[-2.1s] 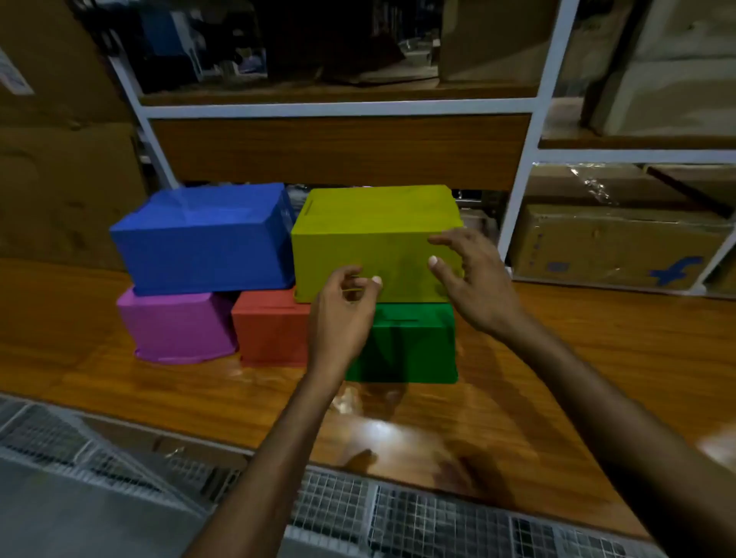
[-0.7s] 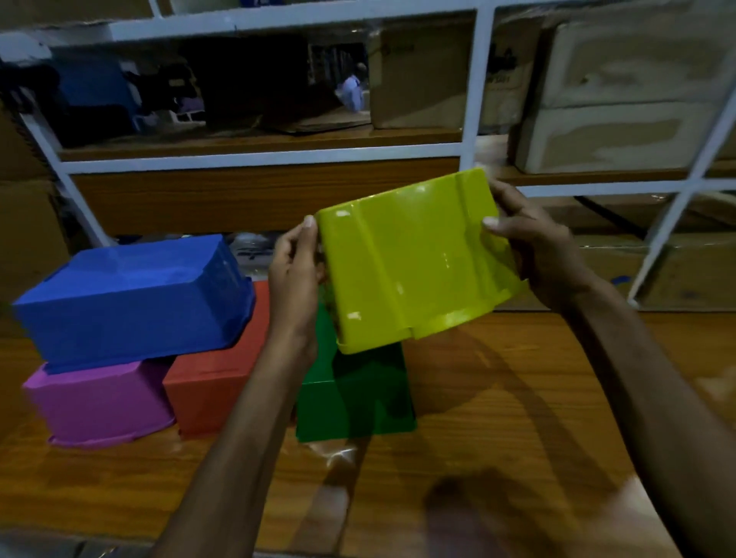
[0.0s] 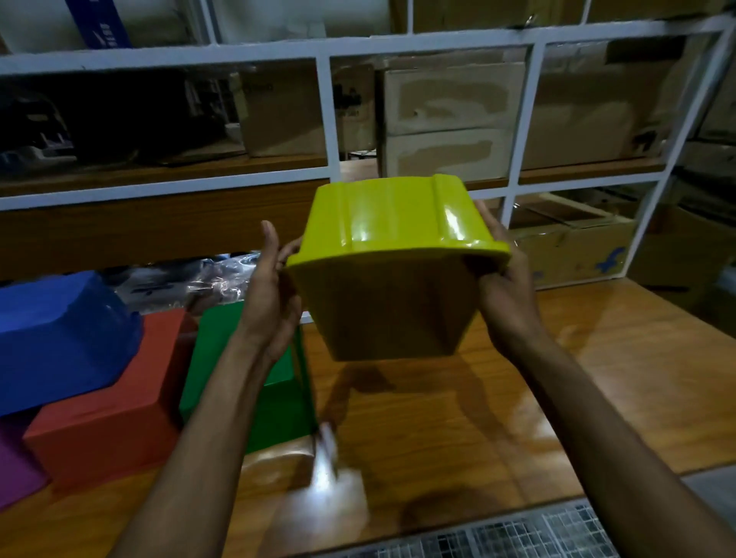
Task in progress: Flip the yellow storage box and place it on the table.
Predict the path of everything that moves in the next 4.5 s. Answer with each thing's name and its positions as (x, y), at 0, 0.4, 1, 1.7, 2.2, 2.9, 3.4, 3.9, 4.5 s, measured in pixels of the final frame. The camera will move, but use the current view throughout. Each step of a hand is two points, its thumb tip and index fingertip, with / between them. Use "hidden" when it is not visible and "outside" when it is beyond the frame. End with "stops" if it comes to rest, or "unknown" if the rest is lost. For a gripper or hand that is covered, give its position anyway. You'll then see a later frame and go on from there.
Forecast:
yellow storage box: (394, 265) (511, 299) (515, 391) (712, 382) (728, 321) (696, 297) (681, 295) (711, 291) (711, 291)
left hand: (287, 233)/(335, 245) (442, 310)/(440, 263) (424, 394)/(421, 378) (597, 341)/(601, 348) (660, 304)/(647, 302) (635, 289)/(633, 287) (621, 288)/(609, 287) (643, 278)/(626, 280) outside
right hand: (478, 261)/(479, 209) (552, 282)/(540, 265) (600, 385)/(582, 342) outside/(720, 341) outside (719, 288)/(706, 284) (706, 286)/(696, 279) outside/(728, 264) outside

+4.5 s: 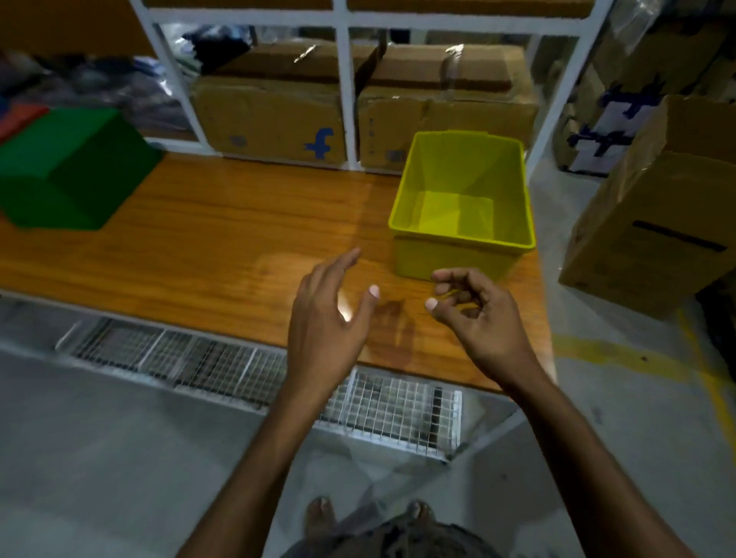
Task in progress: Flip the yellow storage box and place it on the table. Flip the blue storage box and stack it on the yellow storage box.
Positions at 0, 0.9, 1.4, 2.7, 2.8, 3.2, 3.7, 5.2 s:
left hand: (372, 286)/(360, 250) outside outside outside outside outside outside outside
right hand: (427, 304)/(433, 280) outside outside outside outside outside outside outside

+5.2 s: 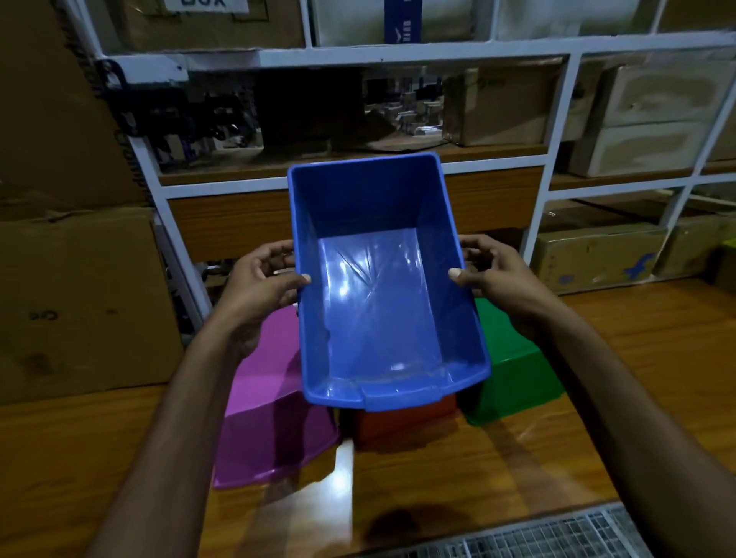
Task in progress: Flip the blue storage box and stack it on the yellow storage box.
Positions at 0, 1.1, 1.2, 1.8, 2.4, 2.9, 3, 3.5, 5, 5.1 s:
blue storage box: (382, 282) (664, 526) outside outside outside outside outside outside outside outside
left hand: (305, 278)/(300, 245) (552, 401)/(556, 407) (589, 425)/(589, 458) outside outside outside outside outside outside outside
right hand: (455, 271)/(446, 242) outside outside outside unknown

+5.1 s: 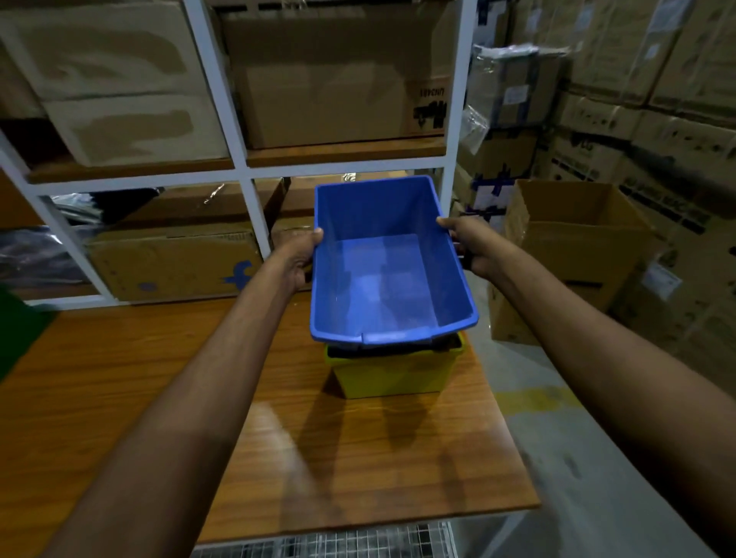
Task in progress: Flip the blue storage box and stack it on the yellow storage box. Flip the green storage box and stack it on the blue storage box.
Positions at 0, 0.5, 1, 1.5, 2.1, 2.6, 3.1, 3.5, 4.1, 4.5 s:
blue storage box: (388, 262) (393, 286) (395, 290) (397, 276) stops
left hand: (324, 231)/(332, 239) (337, 262)/(345, 267) (339, 269)/(346, 273) (339, 265)/(334, 254) (294, 462)/(280, 424) outside outside outside outside outside
right hand: (438, 224)/(433, 232) (439, 253)/(439, 258) (443, 261)/(442, 265) (456, 253)/(459, 247) (383, 444)/(388, 432) outside outside outside outside outside

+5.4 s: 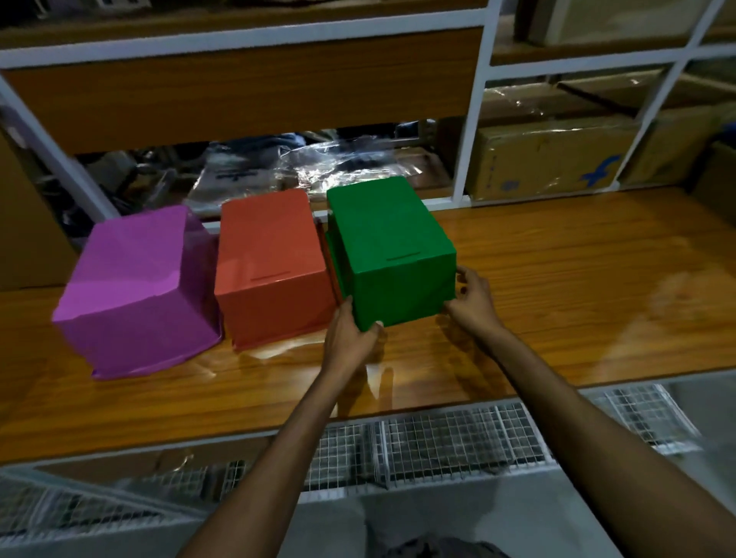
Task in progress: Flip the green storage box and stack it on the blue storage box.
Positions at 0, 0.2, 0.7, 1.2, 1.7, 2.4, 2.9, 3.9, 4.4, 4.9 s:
green storage box: (389, 251) (408, 237) (464, 216) (415, 239) (450, 243) (478, 271) (633, 318) outside outside outside
left hand: (380, 317)/(356, 289) (368, 275)/(346, 243) (375, 235)/(375, 199) (340, 235)/(336, 221) (373, 239)/(378, 214) (405, 266)/(409, 218) (521, 322)/(536, 253) outside outside outside
right hand: (439, 299)/(455, 262) (451, 281)/(472, 219) (563, 215)/(566, 182) (490, 233)/(498, 181) (529, 222)/(523, 192) (570, 296)/(571, 252) outside outside outside outside

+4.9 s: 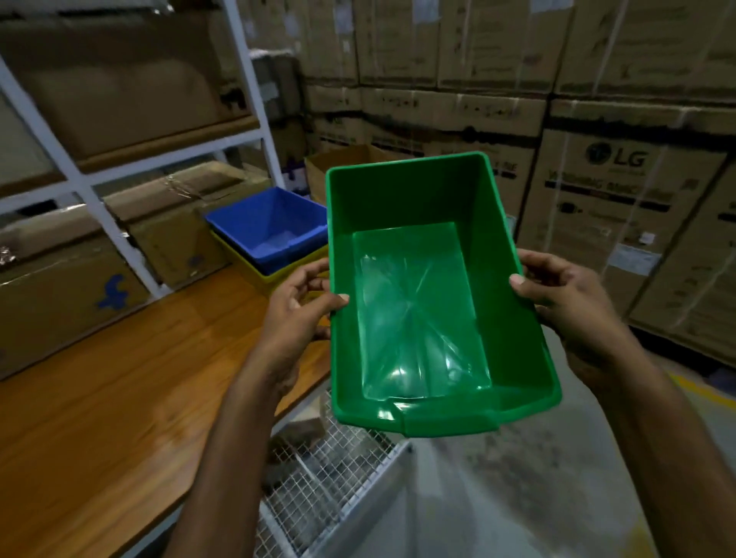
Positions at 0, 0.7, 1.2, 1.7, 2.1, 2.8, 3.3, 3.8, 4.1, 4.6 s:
green storage box: (431, 297) (383, 185) (355, 120) (372, 134) (323, 80) (263, 112) (274, 168) (276, 192) (275, 204) (277, 205)
left hand: (342, 296)/(339, 261) (298, 169)/(291, 168) (293, 132)/(278, 137) (302, 107)/(289, 91) (258, 98)/(211, 88) (186, 99)/(169, 87) (207, 145)/(209, 147) (215, 178)/(223, 180) (222, 203)/(228, 204) (230, 203)/(221, 205)
right hand: (512, 280)/(503, 252) (438, 164)/(436, 154) (407, 149)/(431, 134) (375, 76)/(366, 53) (382, 48)/(378, 34) (318, 99)/(303, 78) (300, 134)/(292, 139) (299, 159)/(298, 162) (300, 176)/(298, 179) (310, 178)/(309, 174)

